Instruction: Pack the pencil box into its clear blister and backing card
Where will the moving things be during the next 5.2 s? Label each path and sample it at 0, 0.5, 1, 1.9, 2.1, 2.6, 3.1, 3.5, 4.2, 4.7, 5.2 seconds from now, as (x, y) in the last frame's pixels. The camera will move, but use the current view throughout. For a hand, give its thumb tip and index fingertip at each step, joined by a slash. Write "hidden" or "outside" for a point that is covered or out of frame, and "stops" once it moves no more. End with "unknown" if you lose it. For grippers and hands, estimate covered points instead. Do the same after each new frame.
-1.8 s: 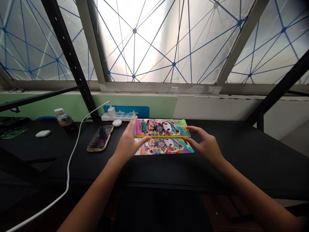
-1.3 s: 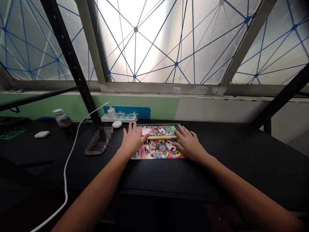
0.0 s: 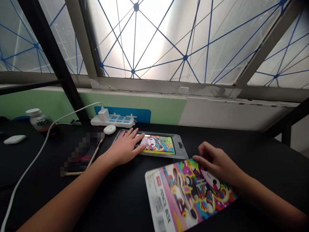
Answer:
colorful cartoon pencil box: (149, 144) (149, 144) (149, 144) (163, 155) (161, 156) hidden hidden hidden (162, 146) (164, 149) (166, 145)
clear plastic blister: (151, 145) (154, 149) (158, 149) (182, 147) (170, 152) hidden hidden hidden (161, 143) (167, 149) (169, 144)
printed backing card: (192, 192) (200, 157) (212, 159) (207, 162) (207, 163) (164, 157) (168, 157) (171, 156) (161, 152) (167, 161) (168, 145)
right hand: (192, 155)/(200, 157) (197, 141)/(196, 139) (197, 146)/(198, 146) (191, 149)/(192, 149) (195, 153)/(192, 146) (152, 151)/(153, 143) (187, 147)/(184, 142) (188, 152)/(187, 148) (193, 152)/(201, 154) (186, 165)/(179, 146) (186, 157)/(185, 132)

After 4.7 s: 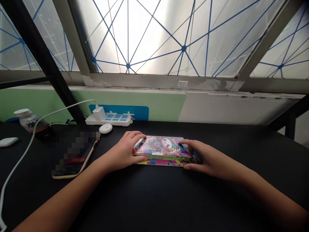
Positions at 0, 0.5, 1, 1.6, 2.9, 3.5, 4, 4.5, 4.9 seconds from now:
colorful cartoon pencil box: (163, 148) (165, 143) (166, 143) hidden (154, 145) (154, 145) (154, 145) (160, 146) (164, 145)
clear plastic blister: (165, 148) (167, 143) (164, 144) hidden (157, 146) (143, 141) (153, 145) (162, 148) (158, 148)
printed backing card: (165, 162) (165, 144) (167, 136) (162, 147) (202, 147) (227, 149) (177, 182) (166, 174) (160, 154)
left hand: (146, 158)/(149, 138) (146, 153)/(154, 132) (146, 147)/(144, 133) (155, 165)/(153, 139) (146, 148)/(147, 135) (139, 142)/(141, 133) (150, 145)/(153, 137) (151, 145)/(153, 137) (146, 146)/(145, 134)
right hand: (187, 164)/(179, 143) (186, 156)/(185, 129) (188, 151)/(188, 135) (173, 162)/(166, 144) (176, 168)/(169, 143) (201, 144)/(183, 137) (138, 213)/(127, 193) (136, 186)/(137, 186) (171, 147)/(171, 138)

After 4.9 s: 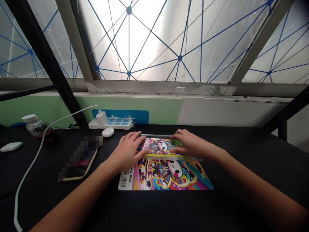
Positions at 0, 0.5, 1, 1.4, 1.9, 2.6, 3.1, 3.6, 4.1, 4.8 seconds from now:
colorful cartoon pencil box: (163, 147) (159, 143) (163, 179) (169, 189) (169, 190) (169, 181) (163, 178) (156, 182) (166, 177) (162, 151)
left hand: (147, 148)/(145, 137) (144, 145)/(143, 131) (134, 182)/(141, 171) (135, 200)/(134, 164) (136, 197)/(125, 154) (133, 178)/(132, 169) (135, 190)/(127, 154) (125, 181)/(131, 160) (129, 185)/(128, 158) (140, 156)/(129, 133)
right hand: (170, 149)/(170, 141) (170, 147)/(172, 138) (208, 190)/(193, 183) (196, 206)/(187, 176) (201, 159)/(197, 162) (194, 166)/(194, 161) (158, 166)/(161, 163) (176, 198)/(175, 194) (200, 193)/(192, 161) (191, 159)/(192, 136)

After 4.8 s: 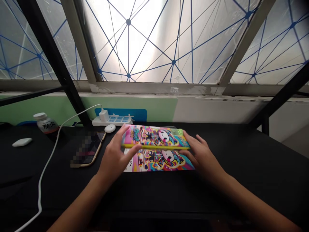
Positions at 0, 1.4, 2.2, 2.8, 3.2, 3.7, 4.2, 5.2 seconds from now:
colorful cartoon pencil box: (155, 138) (142, 132) (142, 132) (142, 132) (142, 132) (153, 145) (151, 144) (160, 136)
clear plastic blister: hidden (144, 133) (141, 140) (145, 142) (147, 144) (155, 147) (154, 146) (162, 137)
printed backing card: (158, 160) (167, 157) (193, 146) (199, 147) (200, 148) (193, 153) (190, 150) (162, 141)
left hand: (139, 144)/(130, 126) (140, 133)/(137, 125) (146, 140)/(144, 131) (147, 144)/(147, 133) (149, 145)/(148, 135) (151, 131)/(154, 132) (140, 125)/(145, 125) (141, 128)/(141, 125)
right hand: (181, 148)/(182, 129) (162, 154)/(162, 146) (183, 135)/(188, 141) (178, 136)/(180, 138) (177, 137)/(180, 138) (171, 140)/(174, 143) (178, 148)/(174, 137) (181, 137)/(186, 136)

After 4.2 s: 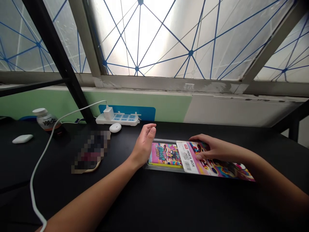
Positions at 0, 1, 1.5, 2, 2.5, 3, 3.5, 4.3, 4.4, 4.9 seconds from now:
colorful cartoon pencil box: (173, 155) (187, 145) (194, 139) (178, 143) (176, 145) (181, 144) (189, 141) (173, 144) (171, 144) (161, 146)
clear plastic blister: (174, 157) (182, 145) (186, 140) (178, 145) (175, 146) (179, 144) (184, 143) hidden hidden hidden
printed backing card: (214, 160) (181, 149) (189, 151) (178, 151) (176, 155) (179, 145) (186, 134) (173, 146) (171, 145) (196, 147)
left hand: (153, 127)/(158, 126) (153, 130)/(153, 126) (163, 140)/(152, 144) (164, 140)/(157, 140) (160, 151)/(159, 133) (157, 152)/(164, 131) (162, 144)/(160, 128) (169, 159)/(160, 133) (167, 158)/(158, 132) (170, 157)/(163, 131)
right hand: (196, 156)/(189, 141) (201, 143)/(205, 141) (208, 150)/(220, 150) (202, 155)/(207, 153) (197, 159)/(184, 144) (191, 158)/(190, 131) (193, 151)/(196, 135) (179, 163)/(170, 146) (182, 165)/(173, 147) (189, 167)/(184, 146)

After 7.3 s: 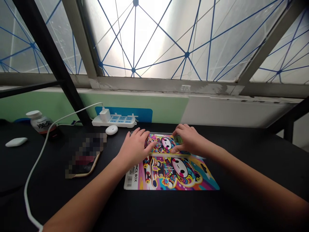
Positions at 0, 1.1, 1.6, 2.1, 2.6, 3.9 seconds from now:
colorful cartoon pencil box: (163, 144) (181, 208) (190, 215) (184, 190) (175, 192) (180, 194)
left hand: (155, 141)/(150, 133) (146, 198)/(141, 163) (145, 199)/(137, 159) (146, 184)/(144, 170) (143, 178)/(141, 163) (141, 185)/(139, 163)
right hand: (170, 150)/(174, 138) (201, 208)/(191, 176) (203, 168)/(201, 168) (207, 178)/(204, 163) (175, 176)/(177, 161) (218, 215)/(206, 169)

